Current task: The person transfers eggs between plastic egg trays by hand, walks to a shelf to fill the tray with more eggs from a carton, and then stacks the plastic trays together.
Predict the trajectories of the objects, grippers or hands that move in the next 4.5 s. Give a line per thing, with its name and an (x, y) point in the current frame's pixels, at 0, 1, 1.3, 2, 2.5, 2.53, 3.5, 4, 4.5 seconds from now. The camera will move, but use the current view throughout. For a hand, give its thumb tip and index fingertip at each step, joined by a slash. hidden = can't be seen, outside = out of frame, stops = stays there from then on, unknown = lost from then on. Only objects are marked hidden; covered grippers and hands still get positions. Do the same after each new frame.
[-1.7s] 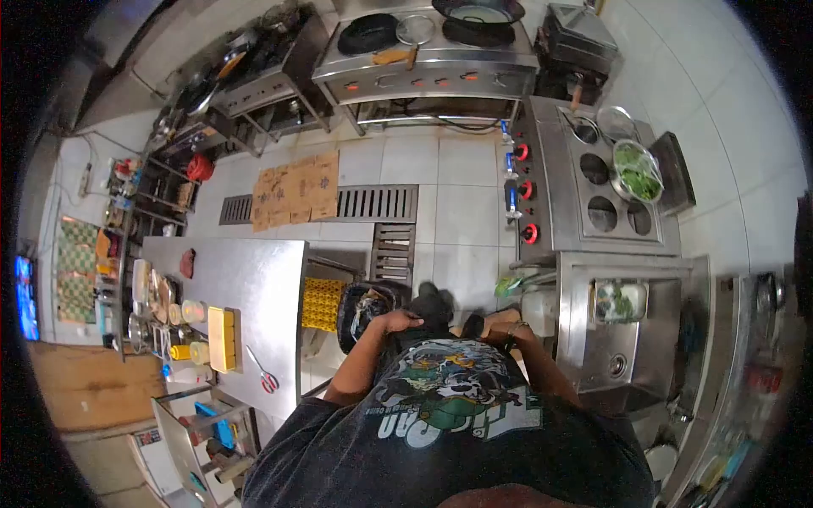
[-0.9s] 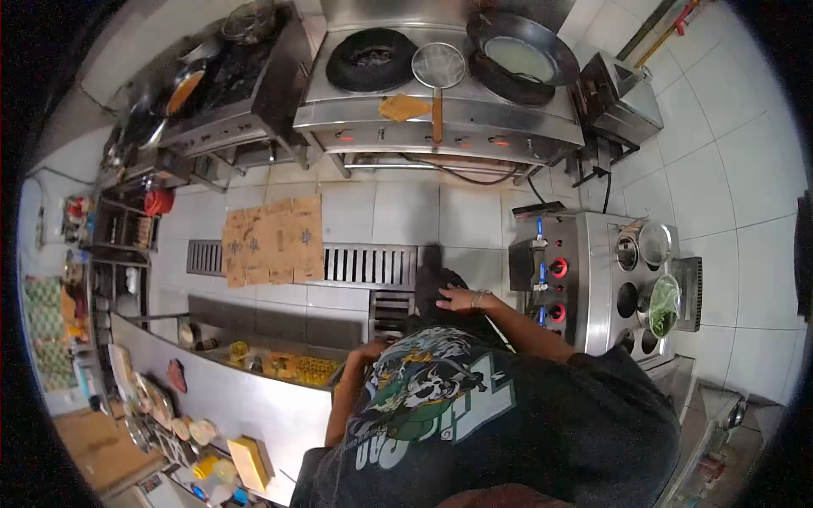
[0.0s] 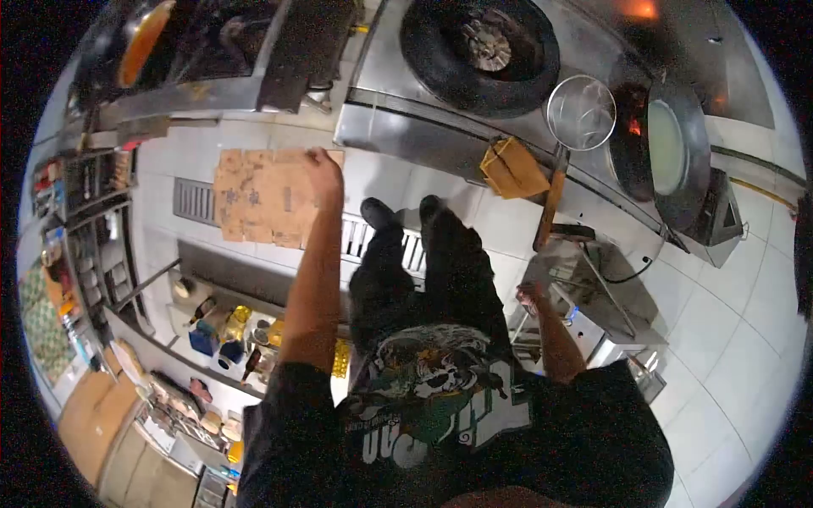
left hand: (320, 149)/(316, 154) (302, 131)/(293, 133) (300, 123)/(292, 134) (316, 148)/(290, 130) (308, 116)/(311, 120) (309, 117)/(312, 120) (322, 313)/(328, 306) (312, 432)/(318, 423) (284, 392)/(294, 394)
right hand: (529, 282)/(517, 288) (580, 232)/(576, 233) (583, 235)/(579, 237) (582, 231)/(576, 234) (563, 209)/(556, 212) (561, 206)/(554, 211) (464, 193)/(464, 199) (369, 266)/(383, 264) (296, 271)/(308, 258)

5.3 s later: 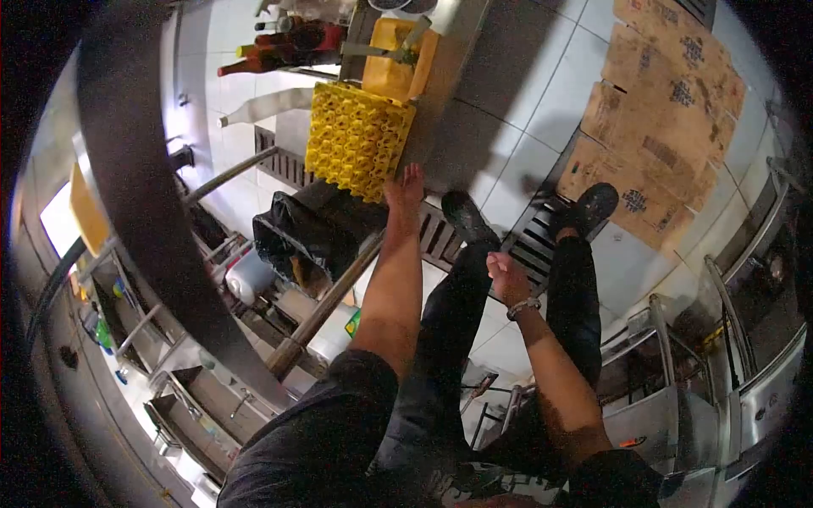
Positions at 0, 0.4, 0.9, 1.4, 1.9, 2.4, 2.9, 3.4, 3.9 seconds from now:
yellow plastic egg tray: (358, 138) (357, 139) (314, 161) (479, 170) (478, 163) (461, 163) (460, 159) stops
brown egg: hidden hidden hidden hidden hidden hidden (381, 154) (437, 164) (437, 161)
left hand: (389, 173)/(399, 168) (381, 161)/(386, 155) (346, 201)/(345, 186) (438, 232)/(431, 219) (440, 212)/(440, 202) (392, 160)/(380, 150) (394, 153)/(382, 145) (443, 173)/(433, 161) (398, 142)/(386, 133)
right hand: (489, 257)/(488, 254) (478, 241)/(483, 233) (482, 229)/(486, 224) (548, 198)/(548, 190) (534, 200)/(534, 197) (509, 199)/(507, 193) (496, 203)/(498, 182) stops

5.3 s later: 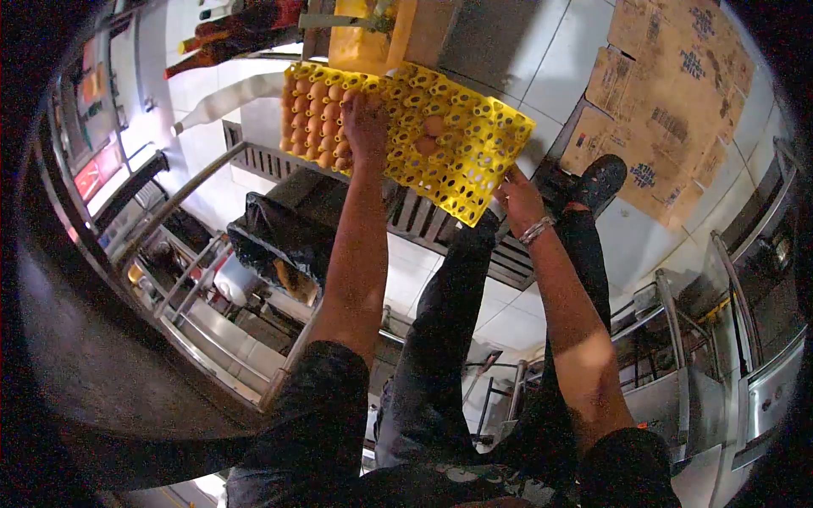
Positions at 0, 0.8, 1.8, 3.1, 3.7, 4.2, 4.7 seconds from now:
brown egg: (373, 102) (412, 116) stops
brown egg: hidden (349, 136) (359, 156) (407, 135) stops
brown egg: hidden hidden hidden hidden (338, 168) (348, 173) (419, 162)
left hand: (381, 106)/(367, 94) (367, 143)/(359, 138) (361, 149)/(355, 150) (399, 164)/(377, 155) (345, 157)/(329, 166) (357, 167)/(348, 170) (400, 163)/(384, 160)
right hand: (501, 186)/(498, 163) (499, 189)/(497, 166) (498, 196)/(498, 186) (499, 188)/(497, 165) (495, 187)/(496, 180) (498, 196)/(497, 181) (497, 197)/(500, 197)

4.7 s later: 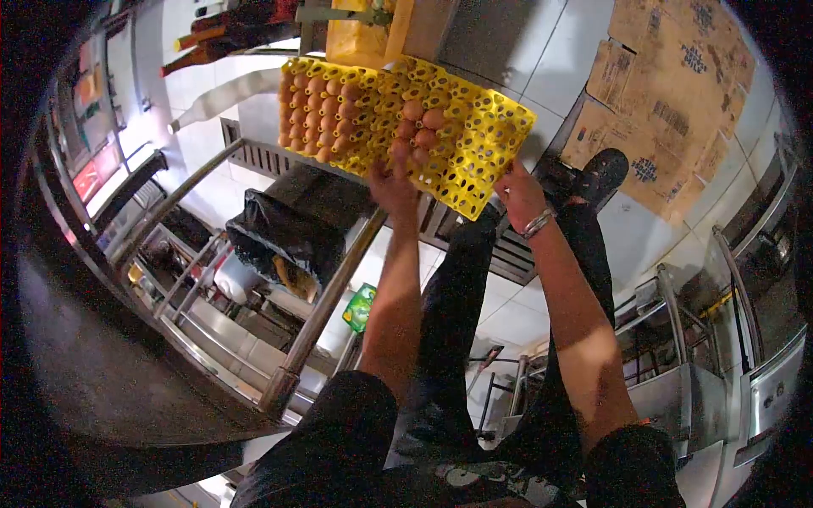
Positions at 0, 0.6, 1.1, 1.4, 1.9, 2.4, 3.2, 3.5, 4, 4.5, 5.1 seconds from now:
brown egg: (340, 145) (339, 144) (455, 134) (455, 129) stops
brown egg: (344, 127) (344, 127) (344, 127) (343, 127) (342, 128) (435, 151) (447, 148) (445, 148) (445, 149) (446, 149) hidden
brown egg: (347, 110) (347, 110) (347, 110) (347, 110) (347, 110) (347, 110) (346, 109) (379, 140) (436, 167) (437, 167) hidden
brown egg: (351, 93) (351, 93) (351, 93) (351, 93) (351, 93) (351, 93) (351, 93) (351, 93) (351, 93) (351, 92) (468, 144)
left hand: (399, 157)/(384, 154) (346, 137)/(337, 140) (452, 141)/(443, 129) (392, 126)/(369, 117) (347, 124)/(337, 127) (429, 156)/(416, 151) (356, 101)/(346, 105) (390, 147)/(371, 139) (422, 155)/(405, 149) (359, 90)/(348, 86) (473, 148)/(457, 135)
right hand: (498, 191)/(501, 191) (498, 186)/(496, 158) stops

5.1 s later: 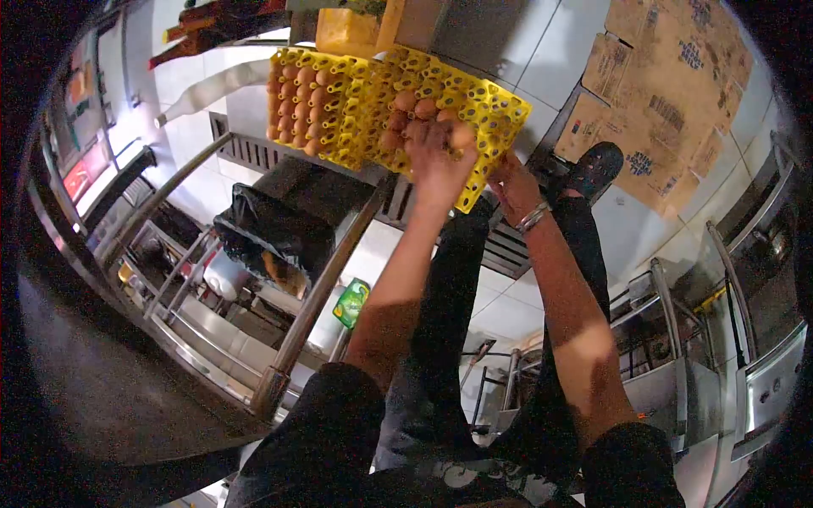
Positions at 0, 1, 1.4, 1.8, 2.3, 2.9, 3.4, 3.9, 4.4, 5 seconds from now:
brown egg: (311, 147) (309, 150) (449, 163) (458, 150) stops
brown egg: (313, 131) (313, 131) (313, 131) (313, 131) (313, 131) (322, 138) (443, 173) (449, 166) stops
brown egg: (315, 114) (315, 114) (315, 114) (315, 114) (315, 114) (315, 114) (315, 114) (314, 114) (314, 114) (409, 82)
left hand: (468, 139)/(451, 125) (314, 141)/(310, 146) (457, 169)/(436, 153) (372, 128)/(355, 123) (322, 121)/(310, 117) (327, 136)/(321, 138) (449, 183)/(438, 172) (327, 110)/(309, 111) (310, 111)/(306, 110) (402, 81)/(384, 76)
right hand: (493, 170)/(489, 150) (491, 176)/(490, 159) (493, 172)/(492, 149) (494, 177)/(489, 155) (498, 182)/(490, 154) (498, 181)/(489, 168) (493, 176)/(491, 150) stops

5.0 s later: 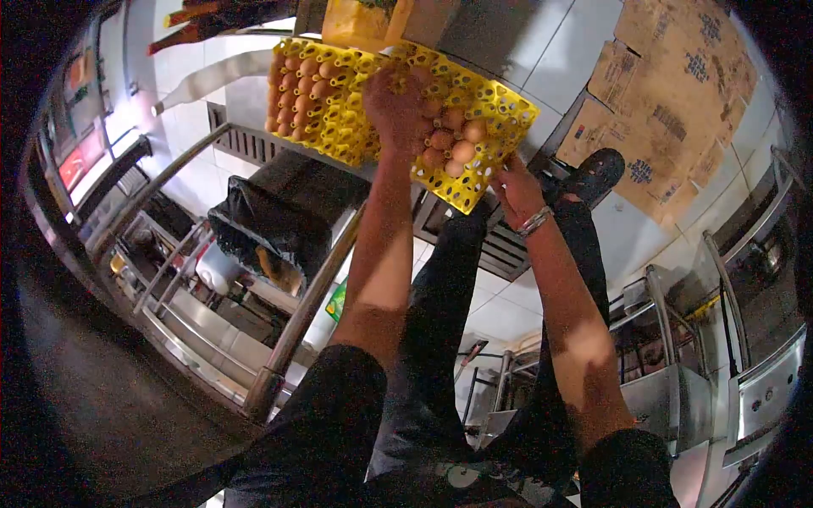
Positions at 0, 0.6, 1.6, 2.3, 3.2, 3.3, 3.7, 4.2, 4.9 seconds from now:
brown egg: (424, 128) (422, 128) (420, 128) (419, 127) (422, 127) (425, 128) (427, 130) (438, 133) (773, 237)
brown egg: (431, 108) (431, 108) (430, 108) (429, 107) (432, 107) (433, 108) (437, 111) (448, 114) (787, 186)
brown egg: (410, 97) (410, 97) (411, 98) (409, 98) (410, 98) (411, 99) (416, 102) (426, 103) hidden
brown egg: (402, 117) (402, 117) (400, 118) (400, 118) (404, 116) (405, 117) (409, 120) (418, 123) (773, 199)
brown egg: (394, 136) (393, 136) (392, 136) (392, 138) hidden hidden hidden hidden (751, 269)
brown egg: (414, 146) (415, 146) (414, 146) (414, 145) (416, 144) (418, 145) (421, 147) (430, 151) (751, 296)
brown egg: (452, 118) (452, 119) (452, 119) (450, 118) (454, 118) (455, 118) (459, 123) (470, 125) (790, 222)
brown egg: (441, 140) (441, 139) (440, 140) (439, 138) (445, 138) (446, 137) (449, 142) (459, 144) (773, 269)
brown egg: (433, 157) (432, 158) (431, 157) (431, 157) (436, 156) (438, 156) (439, 160) (449, 164) (749, 320)
brown egg: (474, 131) (474, 131) (473, 132) (471, 131) (475, 129) (477, 129) (480, 135) (491, 137) (789, 255)
brown egg: (462, 151) (462, 152) (461, 152) (461, 152) (465, 148) (467, 149) (468, 153) (480, 157) (773, 294)
brown egg: (453, 168) (454, 168) (454, 167) (454, 166) (457, 163) (458, 162) (460, 168) (472, 174) (772, 359)
brown egg: (418, 79) (419, 78) (418, 76) (418, 75) (417, 76) (418, 76) (426, 80) (436, 80) hidden
brown egg: (319, 89) (318, 90) (441, 87) (439, 86) (441, 88) (442, 87) (448, 92) (458, 93) hidden
brown egg: (327, 70) (327, 70) (325, 69) (331, 70) (465, 98) (466, 98) (471, 104) (480, 105) hidden
left hand: (410, 77)/(391, 71) (313, 86)/(315, 83) (339, 64)/(323, 62) (351, 73)/(340, 65) (390, 113)/(379, 107) (391, 109)/(377, 103) (395, 110)/(377, 101) (404, 109)/(385, 99) unknown
right hand: (496, 173)/(494, 146) (495, 180)/(492, 151) (492, 176)/(491, 146) (490, 171)/(492, 149) (497, 151)/(502, 140) (499, 146)/(503, 140) (501, 149)/(508, 151) (514, 153)/(518, 158) (793, 291)/(788, 273)

